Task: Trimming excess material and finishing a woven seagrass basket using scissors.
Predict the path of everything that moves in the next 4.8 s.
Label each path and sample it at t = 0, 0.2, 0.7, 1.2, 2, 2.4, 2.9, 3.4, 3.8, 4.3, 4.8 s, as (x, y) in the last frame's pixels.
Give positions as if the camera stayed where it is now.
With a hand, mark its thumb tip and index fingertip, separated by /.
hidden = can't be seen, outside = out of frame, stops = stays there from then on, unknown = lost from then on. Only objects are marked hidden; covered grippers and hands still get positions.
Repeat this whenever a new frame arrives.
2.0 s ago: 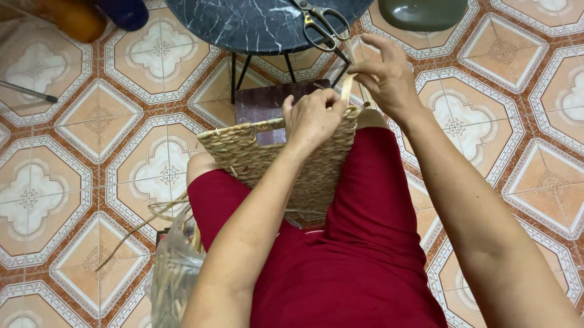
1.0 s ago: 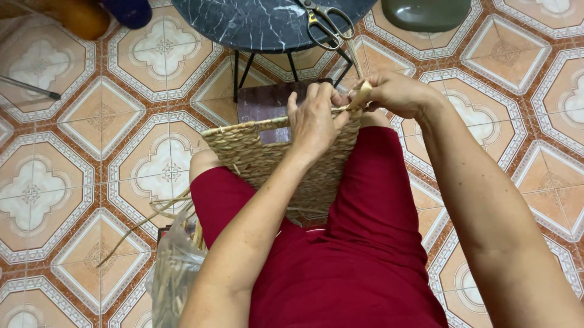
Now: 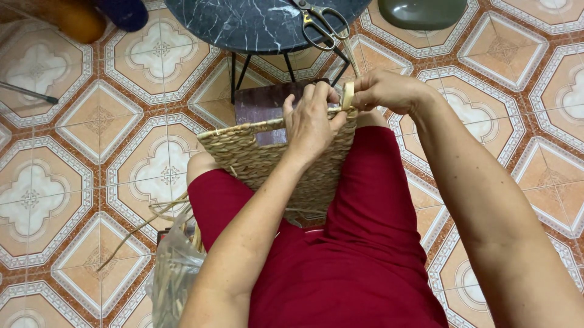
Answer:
left hand: (345, 115)/(333, 99) (346, 108)/(337, 104) (347, 100)/(340, 107) (349, 100)/(341, 109) (348, 110)/(350, 108) (350, 109)/(343, 105) (349, 113)/(336, 101) (348, 110)/(339, 102) (343, 97)/(340, 102) (341, 99)/(338, 112) (343, 105)/(346, 100)
right hand: (352, 103)/(344, 103) (348, 102)/(343, 107) (349, 115)/(354, 107) (381, 116)/(379, 115) (378, 73)/(391, 55) (369, 85)/(363, 71) (352, 97)/(351, 101) (352, 105)/(348, 105) (362, 102)/(355, 96) (347, 115)/(353, 110) (385, 125)/(380, 123)

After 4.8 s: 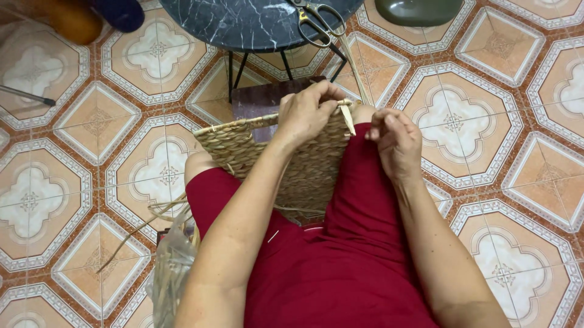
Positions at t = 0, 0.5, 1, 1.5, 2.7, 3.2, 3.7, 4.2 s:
left hand: (336, 104)/(339, 99) (335, 100)/(340, 98) (347, 111)/(336, 104) (340, 109)/(332, 103) (343, 110)/(329, 108) (337, 110)/(331, 113) (343, 112)/(331, 118) (332, 116)/(328, 116)
right hand: (378, 123)/(374, 121) (366, 120)/(356, 118) (361, 81)/(357, 83) (341, 89)/(339, 89) (344, 114)/(337, 107) (343, 118)/(351, 104) (341, 116)/(347, 114) (342, 118)/(348, 115)

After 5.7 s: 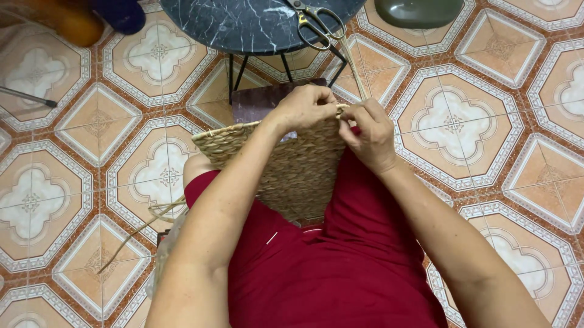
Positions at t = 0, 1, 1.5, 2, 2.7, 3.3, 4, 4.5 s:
woven seagrass basket panel: (291, 162) (289, 160) (292, 164) (290, 166) (291, 165) (287, 169) (275, 172) (282, 171)
left hand: (336, 109)/(330, 113) (324, 101)/(323, 96) (327, 118)/(323, 116) (335, 119)/(329, 116) (321, 125)/(313, 120) (242, 117)/(232, 86) (216, 136)/(219, 131) (215, 136)/(211, 131)
right hand: (344, 118)/(348, 117) (347, 123)/(347, 113) (346, 106)/(341, 103) (345, 107)/(339, 106) (330, 118)/(327, 112) (332, 116)/(329, 95) (309, 121)/(317, 110) (325, 42)/(320, 28)

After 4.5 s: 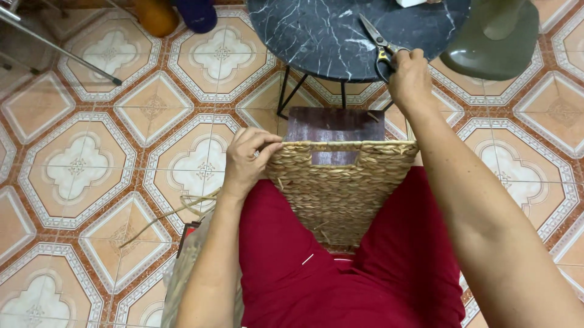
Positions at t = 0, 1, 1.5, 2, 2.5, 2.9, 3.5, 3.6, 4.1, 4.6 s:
woven seagrass basket panel: (336, 191) (335, 187) (335, 184) (334, 175) (328, 166) (331, 169) (330, 165) (331, 165) (331, 165) (334, 171)
metal scissors: (384, 47) (331, 157) (329, 164) (421, 132) (433, 99) (443, 131) (444, 122) (441, 122) (436, 123) (434, 123)
left hand: (278, 144)/(276, 138) (278, 140)/(271, 139) (268, 131)/(262, 119) (258, 119)/(275, 120) (246, 81)/(265, 85) (376, 100)/(381, 78) (409, 84)/(405, 79) (411, 83)/(405, 79) (414, 82)/(406, 80) (384, 59)/(380, 37)
right hand: (397, 71)/(396, 57) (348, 180)/(339, 149) (347, 184)/(342, 150) (418, 150)/(435, 130) (423, 114)/(445, 89) (437, 149)/(462, 124) (446, 138)/(458, 106) (442, 137)/(454, 106) (440, 139)/(449, 108) (434, 144)/(445, 113)

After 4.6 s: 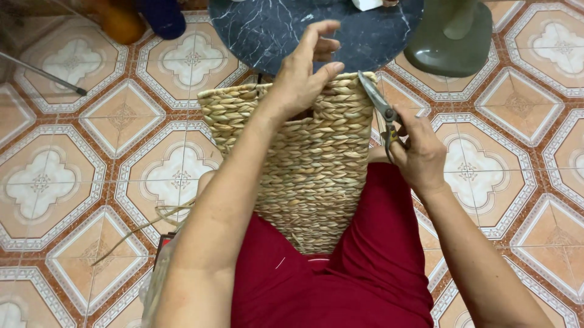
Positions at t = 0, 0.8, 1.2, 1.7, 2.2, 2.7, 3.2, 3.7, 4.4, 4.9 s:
woven seagrass basket panel: (301, 167) (300, 156) (305, 135) (319, 137) (317, 138) (316, 142) (304, 132) (316, 143) (319, 143) (313, 138)
metal scissors: (390, 116) (379, 117) (414, 78) (444, 89) (291, 123) (287, 121) (393, 112) (414, 114) (415, 116) (409, 119)
left hand: (336, 55)/(331, 35) (209, 98)/(218, 78) (200, 56)/(233, 69) (222, 93)/(210, 71) (219, 101)/(215, 96) (223, 87)/(208, 74) (218, 75)/(213, 59) (249, 101)/(260, 77) (295, 96)/(287, 83) (339, 100)/(312, 89)
right hand: (392, 136)/(398, 106) (360, 132)/(378, 113) (386, 99)/(406, 75) (409, 109)/(440, 86) (314, 147)/(292, 115) (307, 145)/(287, 110) (374, 133)/(402, 109) (378, 128)/(418, 101) (379, 130)/(419, 105) (386, 133)/(407, 107)

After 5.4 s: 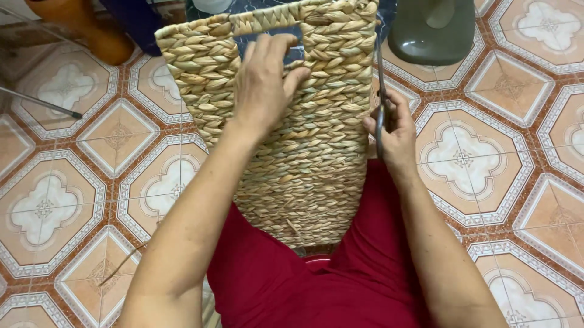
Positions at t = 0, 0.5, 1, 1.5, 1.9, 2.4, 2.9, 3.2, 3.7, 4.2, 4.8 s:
woven seagrass basket panel: (287, 132) (285, 129) (286, 130) (285, 130) (282, 129) (282, 128) (283, 127) (283, 127) (287, 136) (284, 123) (290, 103)
metal scissors: (381, 100) (407, 135) (403, 135) (403, 130) (406, 127) (408, 124) (412, 119) (417, 115) (411, 127) (370, 120) (389, 76)
left hand: (309, 75)/(296, 62) (362, 109)/(350, 101) (348, 97)/(340, 99) (349, 97)/(343, 99) (345, 98)/(338, 100) (347, 98)/(340, 100) (349, 98)/(341, 100) (348, 97)/(341, 100) (342, 97)/(334, 98) (211, 138)/(192, 125) (199, 82)/(203, 74)
right hand: (365, 123)/(381, 95) (402, 152)/(397, 130) (402, 154)/(394, 134) (404, 148)/(393, 131) (409, 145)/(397, 127) (415, 141)/(401, 129) (418, 137)/(402, 123) (416, 134)/(405, 115) (420, 144)/(406, 120) (356, 141)/(368, 114) (371, 97)/(389, 62)

